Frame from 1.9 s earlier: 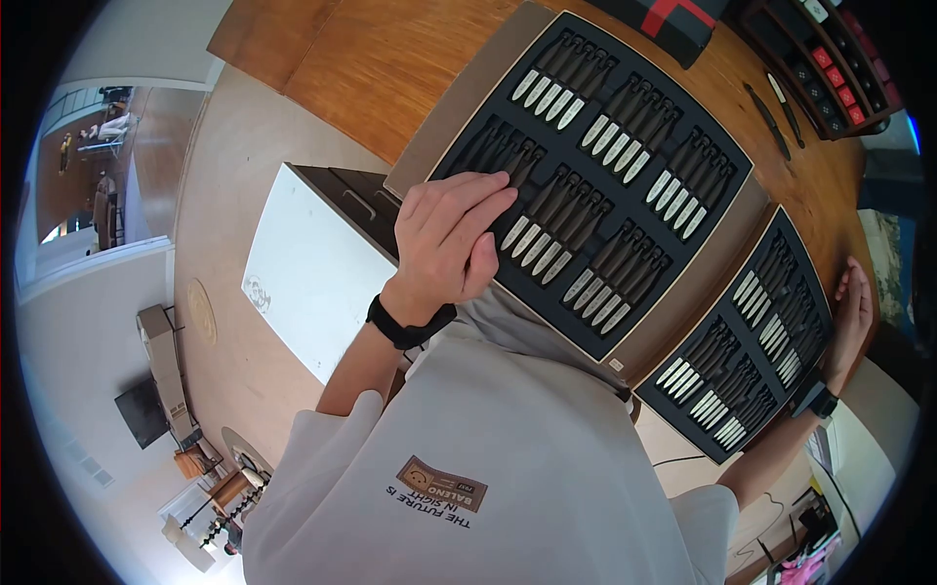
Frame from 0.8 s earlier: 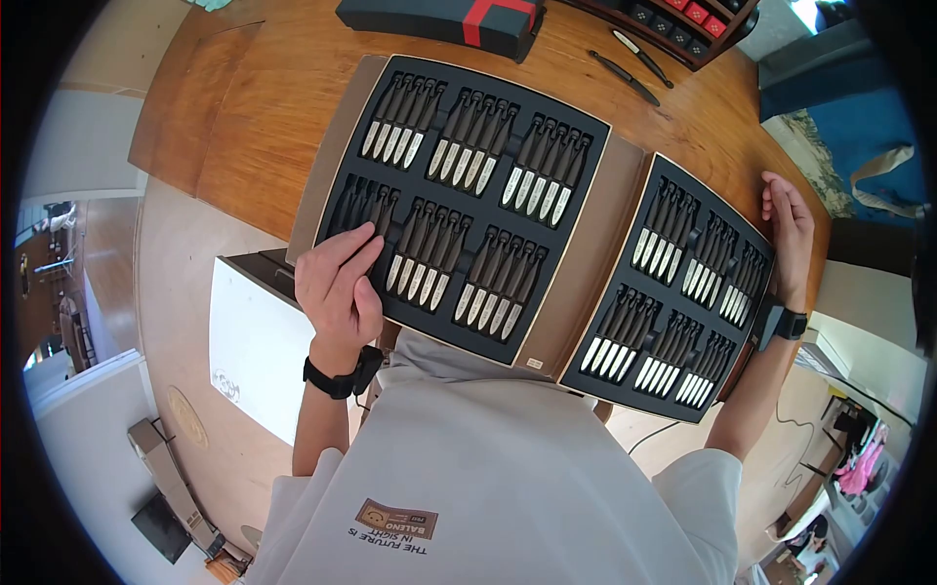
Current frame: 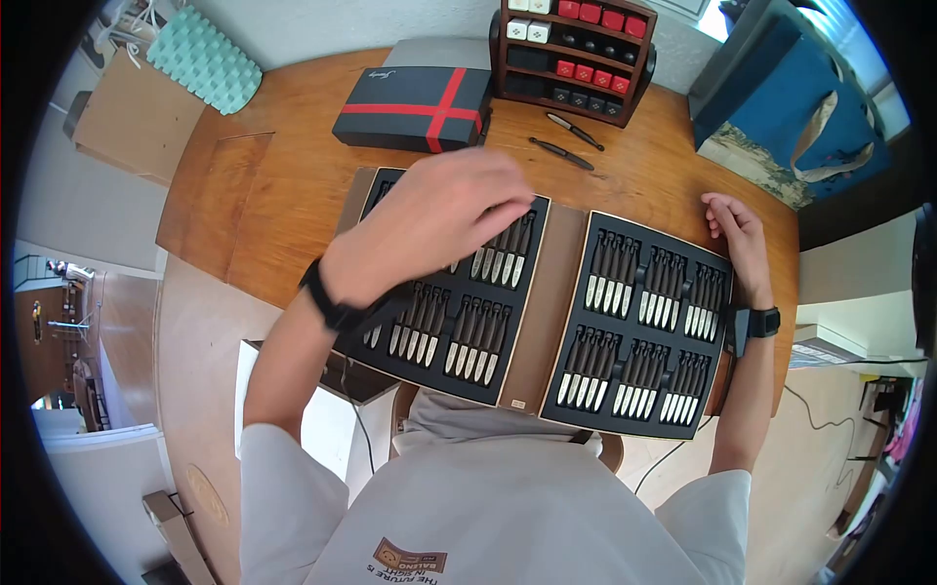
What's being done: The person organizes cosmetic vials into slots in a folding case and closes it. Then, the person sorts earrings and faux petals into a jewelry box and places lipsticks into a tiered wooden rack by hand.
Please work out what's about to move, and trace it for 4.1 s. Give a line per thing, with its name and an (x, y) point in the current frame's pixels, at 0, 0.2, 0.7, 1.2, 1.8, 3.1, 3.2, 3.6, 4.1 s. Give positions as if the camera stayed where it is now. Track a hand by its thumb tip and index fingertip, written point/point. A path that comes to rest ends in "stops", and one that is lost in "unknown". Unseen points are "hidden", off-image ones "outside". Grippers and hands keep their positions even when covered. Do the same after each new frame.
slim dark vial with silver end: (561, 154) (561, 154) (538, 149) (363, 268) (350, 312) (366, 308) stops
left hand: (514, 212)/(516, 198) (567, 166)/(568, 158) (545, 140)/(557, 119) (351, 271)/(344, 245) (351, 316)/(344, 309) (351, 325)/(360, 305) (348, 323)/(360, 303) (355, 339)/(361, 308) (358, 339)/(361, 305)

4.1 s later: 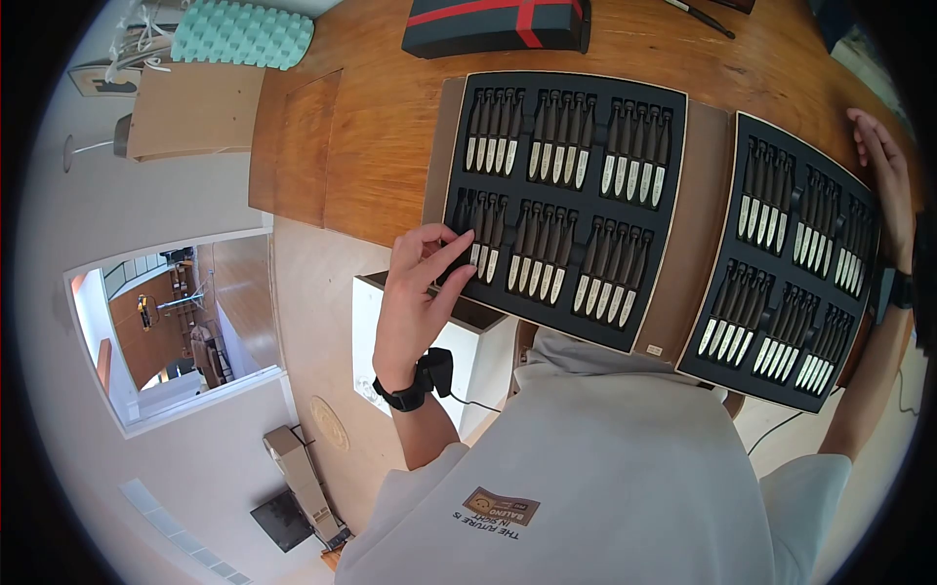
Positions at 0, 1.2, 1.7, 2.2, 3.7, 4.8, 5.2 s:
left hand: (469, 274)/(469, 235) (461, 261)/(455, 257) (463, 259)/(459, 257) (468, 258)/(471, 218) (484, 246)/(486, 227) (720, 47)/(726, 39) (543, 121)/(548, 98)

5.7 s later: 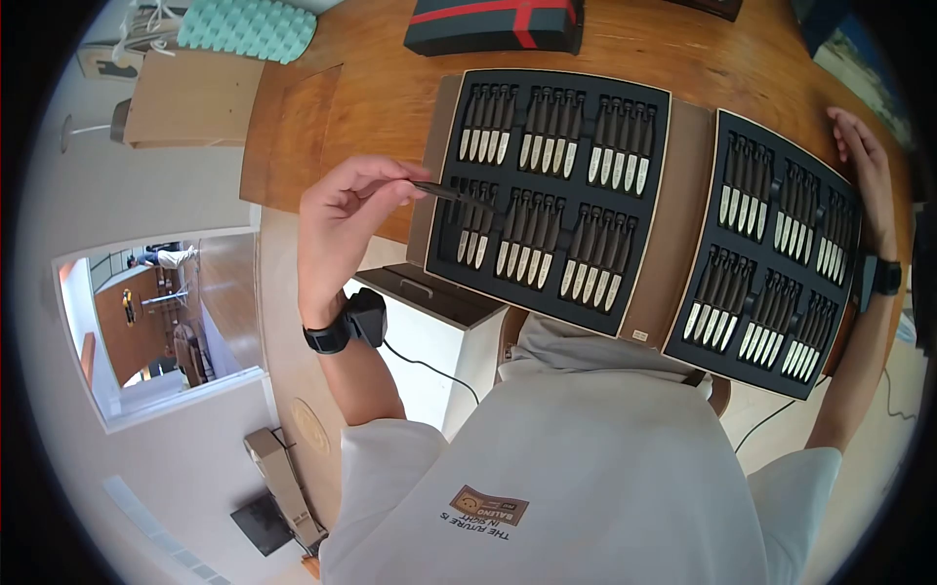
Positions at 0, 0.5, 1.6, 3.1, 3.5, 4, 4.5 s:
slim dark vial with silver end: (451, 195) (439, 221) (461, 219) hidden hidden hidden (448, 219)
slim dark vial with silver end: (585, 27) (585, 27) (585, 27) (585, 27) (598, 33) (617, 43) (641, 57)
left hand: (405, 183)/(410, 173) (417, 196)/(425, 179) (452, 241)/(456, 206) (580, 95)/(570, 77) (630, 39)/(603, 38) (627, 32)/(616, 12) (631, 66)/(642, 11)

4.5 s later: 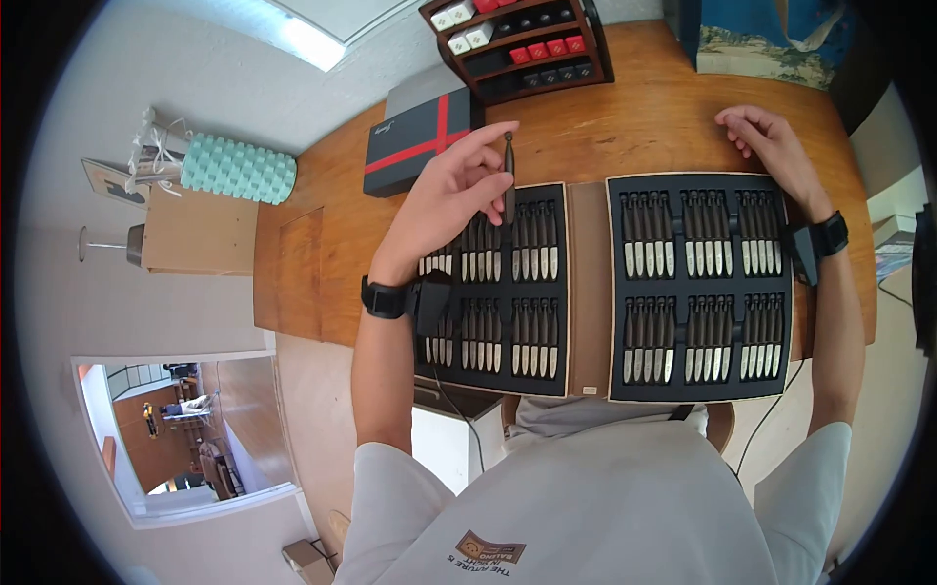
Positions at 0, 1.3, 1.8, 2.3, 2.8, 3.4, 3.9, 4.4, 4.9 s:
slim dark vial with silver end: (509, 175) (410, 329) (416, 333) (417, 316) stops
left hand: (509, 183)/(511, 128) (409, 317)/(405, 295) (417, 342)/(412, 316) (420, 340)/(413, 322) (435, 350)/(430, 335) (426, 359)/(424, 334) (419, 363)/(425, 339) stops
right hand: (731, 119)/(718, 124) (735, 115)/(726, 121) (733, 113)/(724, 119) (733, 112)/(723, 116) (758, 120)/(742, 114) (793, 313)/(795, 293) (796, 286)/(799, 260) (793, 282)/(797, 261) (800, 279)/(801, 277)

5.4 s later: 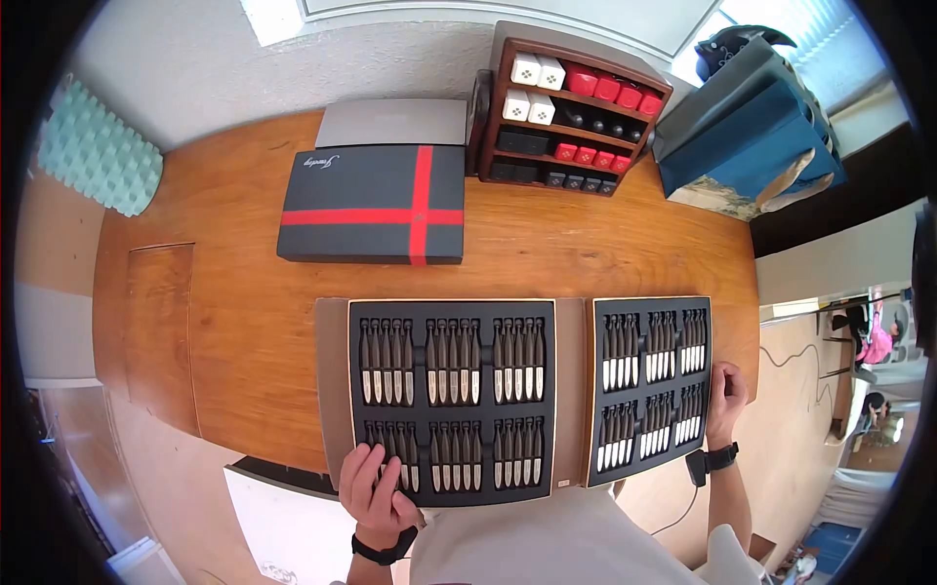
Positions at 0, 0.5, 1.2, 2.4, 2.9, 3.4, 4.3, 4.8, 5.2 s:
left hand: (396, 493)/(391, 462) (393, 488)/(392, 460) (396, 489)/(400, 467) (507, 428)/(467, 372) (501, 441)/(459, 374) (458, 415)/(418, 360) (494, 404)/(472, 359) (496, 500)/(489, 491) (443, 505)/(453, 519)

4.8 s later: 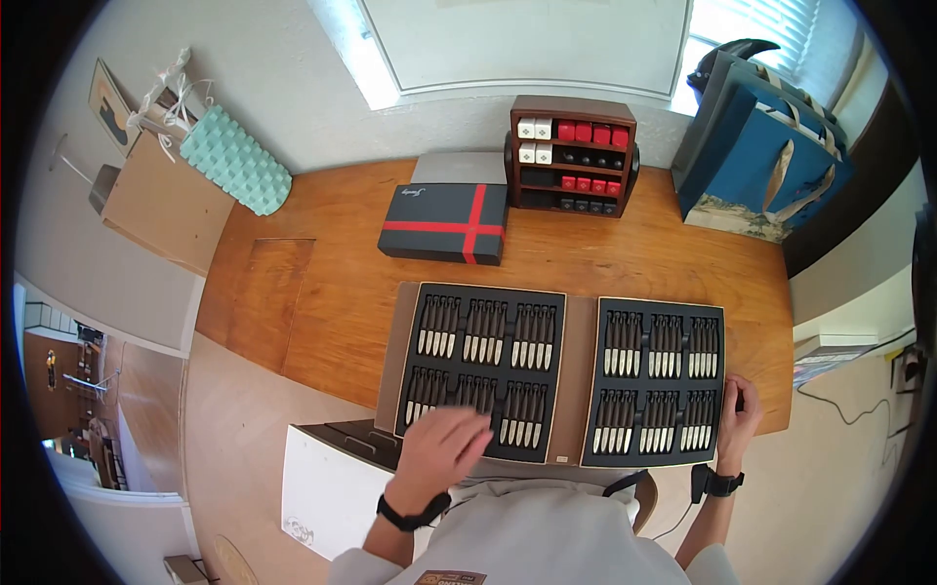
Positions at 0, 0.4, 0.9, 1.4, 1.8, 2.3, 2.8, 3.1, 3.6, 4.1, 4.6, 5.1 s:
brown folding case with black slotted trays: (574, 380) (574, 380) (574, 380) (573, 381) (580, 379) (588, 387) (596, 378) (597, 376) (641, 380) (673, 380) (655, 391) (658, 396)
left hand: (487, 435)/(482, 421) (458, 462)/(464, 481) (415, 442)/(446, 450) (390, 430)/(419, 439) (385, 450)/(406, 470) (440, 483)/(439, 456) (554, 508)/(547, 466) (565, 499)/(571, 474) (608, 500)/(635, 466) (643, 489)/(673, 464) (575, 472)/(583, 438) (559, 464)/(565, 420)
right hand: (734, 383)/(730, 381) (739, 385)/(734, 382) (737, 437)/(722, 456) (723, 437)/(702, 459) (740, 448)/(713, 452) (738, 480)/(696, 431) (645, 508)/(668, 396) (620, 512)/(651, 397) (631, 565)/(700, 408) (749, 463)/(738, 433) (711, 459)/(707, 441) (681, 475)/(717, 445)

